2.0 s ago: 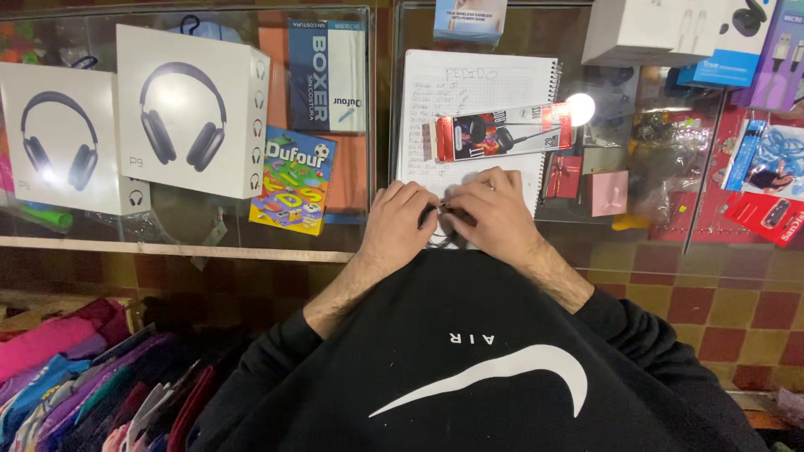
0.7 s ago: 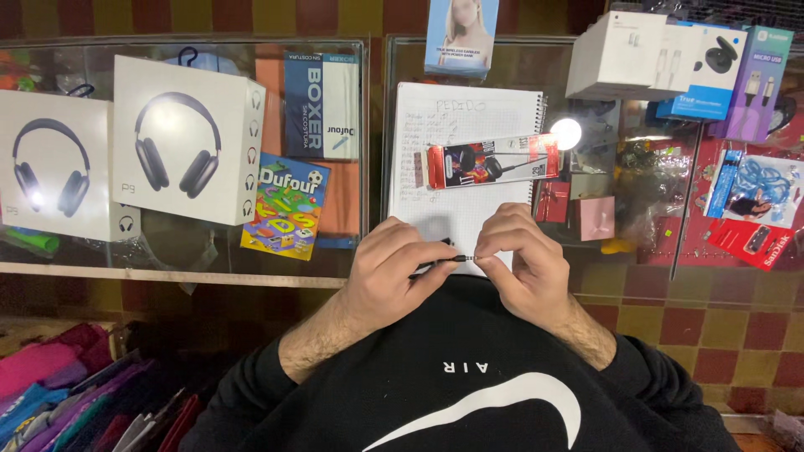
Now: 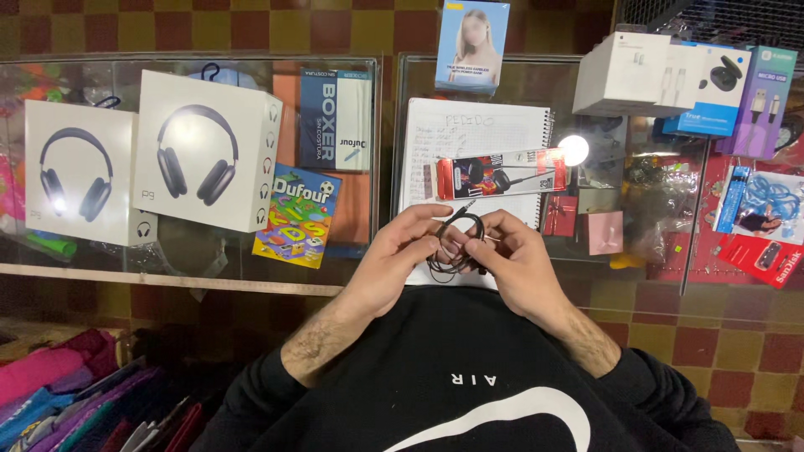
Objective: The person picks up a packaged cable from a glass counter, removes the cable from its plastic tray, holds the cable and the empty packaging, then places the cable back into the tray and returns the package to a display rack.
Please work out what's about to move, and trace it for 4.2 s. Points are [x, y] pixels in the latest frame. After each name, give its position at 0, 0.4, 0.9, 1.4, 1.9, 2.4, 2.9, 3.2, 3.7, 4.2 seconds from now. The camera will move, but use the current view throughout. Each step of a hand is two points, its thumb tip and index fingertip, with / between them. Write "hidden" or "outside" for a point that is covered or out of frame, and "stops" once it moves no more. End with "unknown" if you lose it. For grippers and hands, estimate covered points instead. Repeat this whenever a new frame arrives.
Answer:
black coiled earphone cable: [456, 242] [461, 243] [467, 254] [464, 258] [463, 255] [464, 245] [469, 241] [470, 245] [462, 243] [471, 226]
left hand: [439, 241]/[451, 211] [447, 246]/[450, 227] [454, 260]/[456, 244] [448, 256]/[455, 250] [449, 253]/[454, 244] [461, 243]/[464, 228] [456, 228]/[468, 208] [467, 239]/[456, 228] [455, 229]/[467, 217] [465, 214]/[474, 200]
right hand: [468, 242]/[470, 236] [468, 249]/[474, 215] [468, 251]/[471, 244] [460, 256]/[462, 254] [461, 250]/[463, 247] [447, 286]/[465, 202] [471, 271]/[460, 229] [486, 256]/[474, 242] [498, 248]/[495, 233] [502, 247]/[489, 223]

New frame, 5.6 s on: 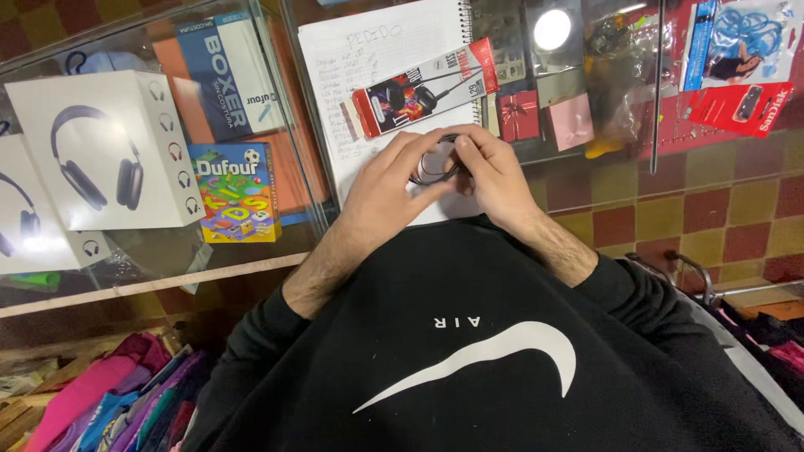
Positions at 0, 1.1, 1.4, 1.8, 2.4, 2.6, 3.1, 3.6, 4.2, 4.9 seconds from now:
black coiled earphone cable: [438, 161] [468, 133] [462, 99] [423, 131] [419, 132] [421, 131] [429, 132] [483, 126] [430, 146] [412, 141]
red and white earphone box: [423, 88] [424, 92] [410, 131] [394, 163] [400, 157] [402, 156] [408, 150] stops
left hand: [451, 182]/[443, 130] [398, 139]/[373, 72] [385, 176]/[359, 96] [411, 192]/[374, 167] [395, 165]/[397, 171] [384, 159]/[400, 155] [427, 180]/[413, 147] [439, 162]/[419, 116] [442, 147]/[416, 97] [447, 145]/[396, 82]
right hand: [463, 138]/[439, 135] [472, 132]/[472, 120] [474, 95]/[474, 80] [425, 132]/[421, 134] [424, 127]/[420, 130] [422, 128]/[417, 130] [430, 132]/[426, 132] [495, 121]/[513, 110] [420, 162]/[424, 123] [433, 144]/[424, 138]

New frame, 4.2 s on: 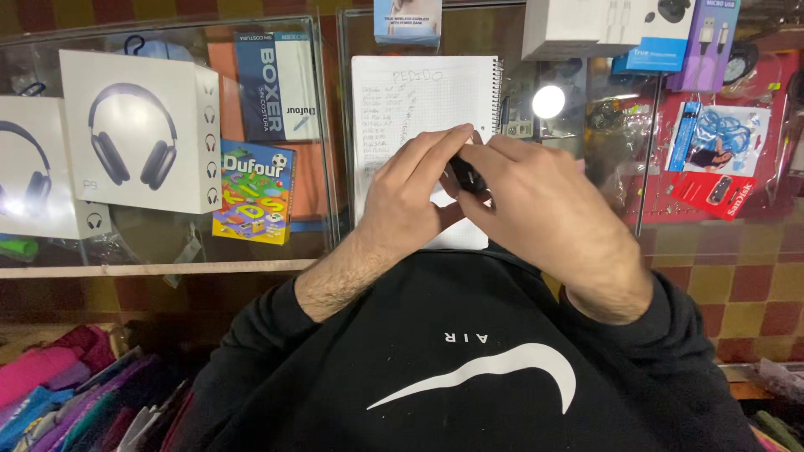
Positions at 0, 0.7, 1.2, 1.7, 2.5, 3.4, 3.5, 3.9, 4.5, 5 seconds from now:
red and white earphone box: [452, 180] [452, 174] [452, 173] [451, 172] [448, 171] [447, 185] [444, 187] [441, 189] [436, 184] [420, 186]
left hand: [477, 178]/[468, 131] [482, 177]/[457, 116] [487, 191]/[456, 113] [477, 189]/[458, 114] [472, 192]/[447, 114] [463, 206]/[443, 156] [457, 204]/[435, 157] [448, 207]/[426, 149] [423, 193]/[427, 179] [409, 186]/[415, 163]
right hand: [458, 187]/[464, 155] [474, 173]/[469, 167] [482, 170]/[474, 169] [457, 188]/[457, 171] [454, 191]/[470, 183] [461, 210]/[454, 164] [458, 208]/[450, 166] [446, 222]/[450, 187] [444, 188]/[457, 186] [432, 189]/[429, 188]

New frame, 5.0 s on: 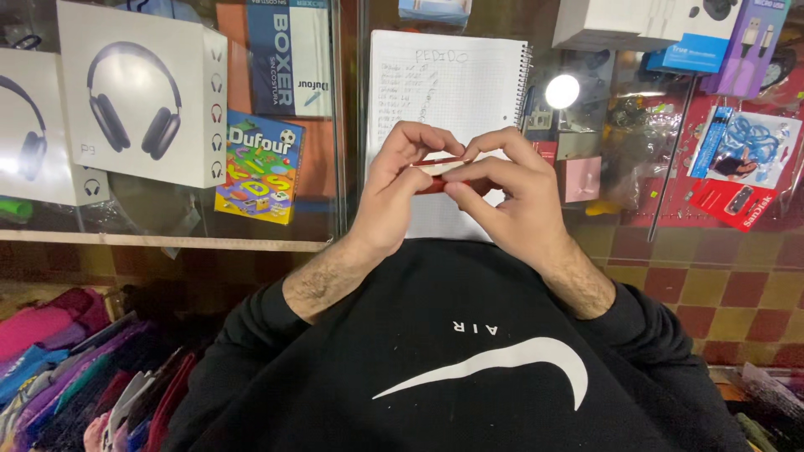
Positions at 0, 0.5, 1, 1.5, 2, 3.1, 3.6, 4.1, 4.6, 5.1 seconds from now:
red and white earphone box: [440, 175] [446, 174] [454, 178] [454, 180] [460, 179] [466, 185] [469, 180] [472, 181] [471, 182] [469, 192]
left hand: [427, 173]/[437, 150] [424, 176]/[444, 153] [428, 173]/[431, 153] [433, 189]/[435, 179] [433, 182]/[430, 169] [438, 207]/[463, 152] [470, 209]/[468, 152] [475, 213]/[461, 157] [468, 210]/[468, 158] [454, 211]/[471, 177]
right hand: [452, 179]/[449, 177] [454, 178]/[454, 175] [454, 186]/[449, 188] [452, 181]/[453, 178] [456, 177]/[458, 176] [468, 182]/[476, 191] [478, 197]/[489, 173] [482, 199]/[496, 179] [475, 201]/[491, 190] [474, 212]/[468, 196]

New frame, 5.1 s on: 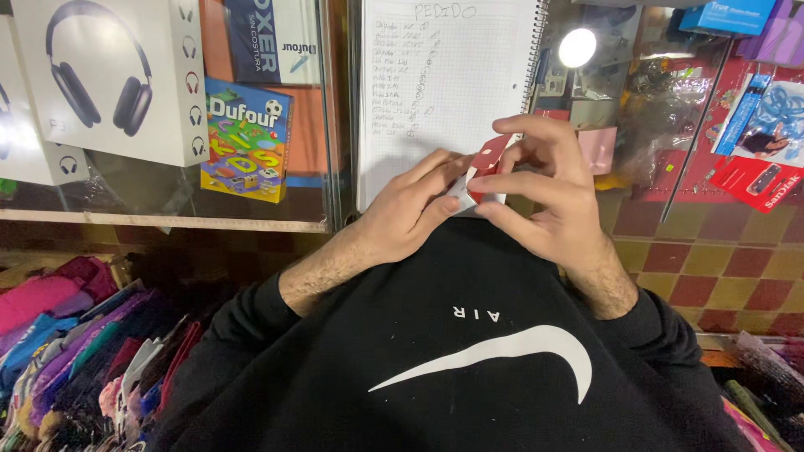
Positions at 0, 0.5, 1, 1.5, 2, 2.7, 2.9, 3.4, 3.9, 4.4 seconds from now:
red and white earphone box: [474, 177] [464, 180] [460, 167] [447, 189] [451, 179] [410, 209] [440, 252] [494, 383] [477, 450] outside
left hand: [456, 198]/[476, 158] [435, 195]/[482, 160] [454, 172]/[451, 149] [442, 186]/[452, 178] [462, 182]/[470, 167] [402, 228]/[408, 209] [431, 295]/[455, 262] [486, 418]/[492, 413] outside outside
right hand: [478, 200]/[473, 182] [465, 187]/[482, 166] [462, 178]/[482, 175] [474, 181]/[469, 183] [479, 189]/[480, 171] [430, 268]/[438, 266] [457, 336]/[468, 335] outside outside outside

